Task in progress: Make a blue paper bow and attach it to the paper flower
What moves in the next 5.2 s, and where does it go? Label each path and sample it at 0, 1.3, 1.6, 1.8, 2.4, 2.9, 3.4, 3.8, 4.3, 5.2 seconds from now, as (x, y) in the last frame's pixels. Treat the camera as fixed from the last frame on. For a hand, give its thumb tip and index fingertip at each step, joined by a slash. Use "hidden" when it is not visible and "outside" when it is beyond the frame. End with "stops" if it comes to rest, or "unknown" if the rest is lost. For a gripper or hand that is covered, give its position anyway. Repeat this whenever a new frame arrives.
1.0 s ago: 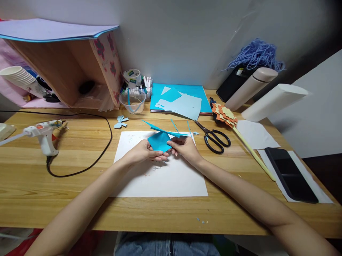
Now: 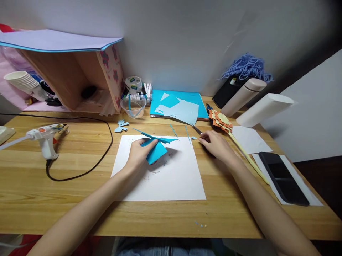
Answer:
black scissors: (199, 132) (179, 167) (179, 167) (180, 165) (178, 165) (177, 165) (177, 166) (176, 167) stops
right hand: (198, 139)/(200, 139) (189, 158)/(179, 183) (187, 160)/(178, 181) (187, 160)/(180, 179) (181, 161)/(177, 176) (175, 166)/(179, 175) (177, 165)/(177, 176) (172, 167)/(178, 175) (172, 165)/(176, 175) (170, 165)/(175, 174)

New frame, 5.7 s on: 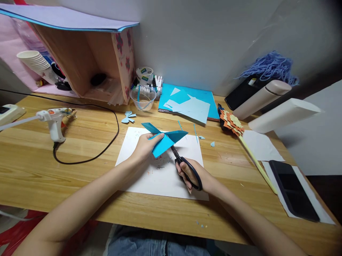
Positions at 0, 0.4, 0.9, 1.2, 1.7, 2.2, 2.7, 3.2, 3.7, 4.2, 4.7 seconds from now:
folded blue paper: (164, 139) (164, 139) (161, 132) (164, 131) (166, 130) (167, 131) (163, 136) (168, 139) (170, 136) (168, 134) (175, 129)
black scissors: (182, 163) (181, 162) (183, 163) (201, 147) (192, 140) (193, 135) (198, 133) (193, 134) (196, 133) (193, 134) (204, 130)
left hand: (166, 133)/(164, 140) (166, 133)/(164, 141) (161, 128)/(159, 134) (163, 128)/(161, 134) (164, 130)/(166, 133) (163, 128)/(163, 134) (163, 130)/(162, 132) (168, 136)/(166, 137) (169, 137)/(166, 137) (165, 133)/(163, 134) (164, 138)/(166, 122)
right hand: (179, 162)/(179, 171) (175, 161)/(179, 171) (183, 163)/(179, 173) (186, 149)/(186, 154) (171, 140)/(177, 141) (172, 135)/(179, 135) (181, 134)/(188, 136) (177, 136)/(184, 138) (179, 135)/(186, 137) (178, 136)/(184, 138) (188, 132)/(194, 133)

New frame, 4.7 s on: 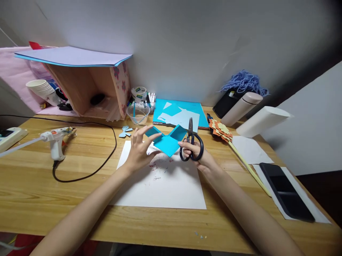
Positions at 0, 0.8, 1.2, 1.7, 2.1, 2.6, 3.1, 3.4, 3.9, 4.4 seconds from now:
folded blue paper: (167, 141) (154, 140) (150, 140) (153, 141) (157, 148) stops
black scissors: (191, 141) (201, 145) (204, 146) stops
left hand: (158, 149)/(159, 135) (149, 140)/(146, 131) (164, 154)/(167, 149) (165, 151)/(162, 153) (168, 168)/(167, 161) (167, 162)/(166, 162) (167, 158)/(163, 162) stops
right hand: (179, 143)/(185, 143) (203, 148)/(206, 148) (172, 149)/(167, 148) (182, 145)/(178, 143) (173, 163)/(170, 165) (173, 161)/(173, 161) (172, 158)/(176, 159) (172, 157)/(176, 159) (173, 156)/(177, 160) (175, 157)/(179, 159)

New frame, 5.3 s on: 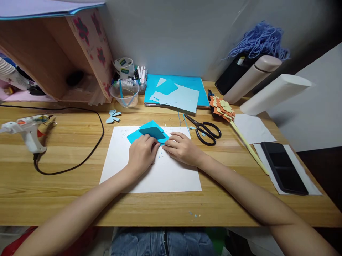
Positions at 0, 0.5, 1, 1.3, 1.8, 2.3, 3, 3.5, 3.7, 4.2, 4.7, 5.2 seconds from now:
folded blue paper: (150, 133) (150, 133) (150, 133) (150, 133) (154, 129) (156, 129) (152, 131) (151, 130) stops
left hand: (159, 143)/(156, 145) (159, 144)/(156, 145) (159, 148)/(158, 149) (159, 149)/(160, 148) (148, 146)/(158, 144) (163, 152)/(157, 142) (144, 153)/(146, 153) (151, 150)/(150, 149) (153, 154)/(153, 147) (150, 152)/(152, 148) (142, 148)/(143, 150) (138, 145)/(138, 147)
right hand: (166, 149)/(163, 150) (178, 145)/(176, 149) (175, 141)/(165, 139) (171, 137)/(162, 134) (165, 134)/(163, 133) (169, 141)/(162, 139) (160, 149)/(152, 140) (166, 145)/(158, 134) (166, 143)/(161, 138) (158, 137)/(149, 135) (158, 146)/(150, 142) (150, 144)/(150, 145)

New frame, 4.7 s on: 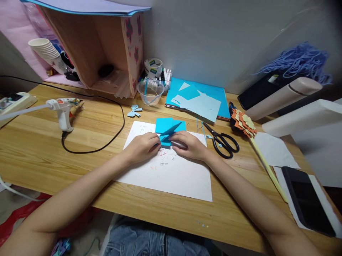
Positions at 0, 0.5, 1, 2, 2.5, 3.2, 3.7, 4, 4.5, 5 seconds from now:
left hand: (160, 146)/(160, 148) (156, 142)/(155, 143) (158, 143)/(154, 143) (157, 144)/(152, 146) (155, 143)/(150, 146) (155, 144)/(152, 146) (160, 142)/(151, 146) (159, 143)/(157, 141) stops
right hand: (175, 147)/(168, 141) (167, 143)/(166, 144) (165, 142)/(166, 143) stops

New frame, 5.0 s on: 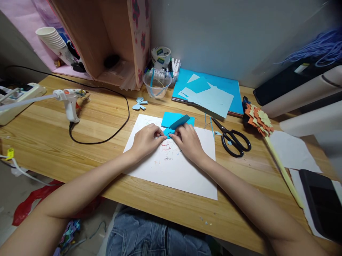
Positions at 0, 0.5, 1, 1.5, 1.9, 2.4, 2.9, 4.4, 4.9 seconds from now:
left hand: (166, 137)/(162, 136) (167, 137)/(168, 134) (167, 136)/(170, 133) (167, 137)/(170, 133) (166, 137)/(169, 132) (167, 136)/(170, 133) (166, 137)/(172, 134) (162, 137)/(166, 134) (162, 137)/(170, 134)
right hand: (171, 134)/(175, 137) (172, 134)/(175, 136) (176, 137)/(175, 137) (176, 137)/(175, 137) (177, 138)/(176, 138) (175, 135)/(176, 137) (174, 135)/(177, 137) (177, 139)/(174, 143) (180, 138)/(175, 140)

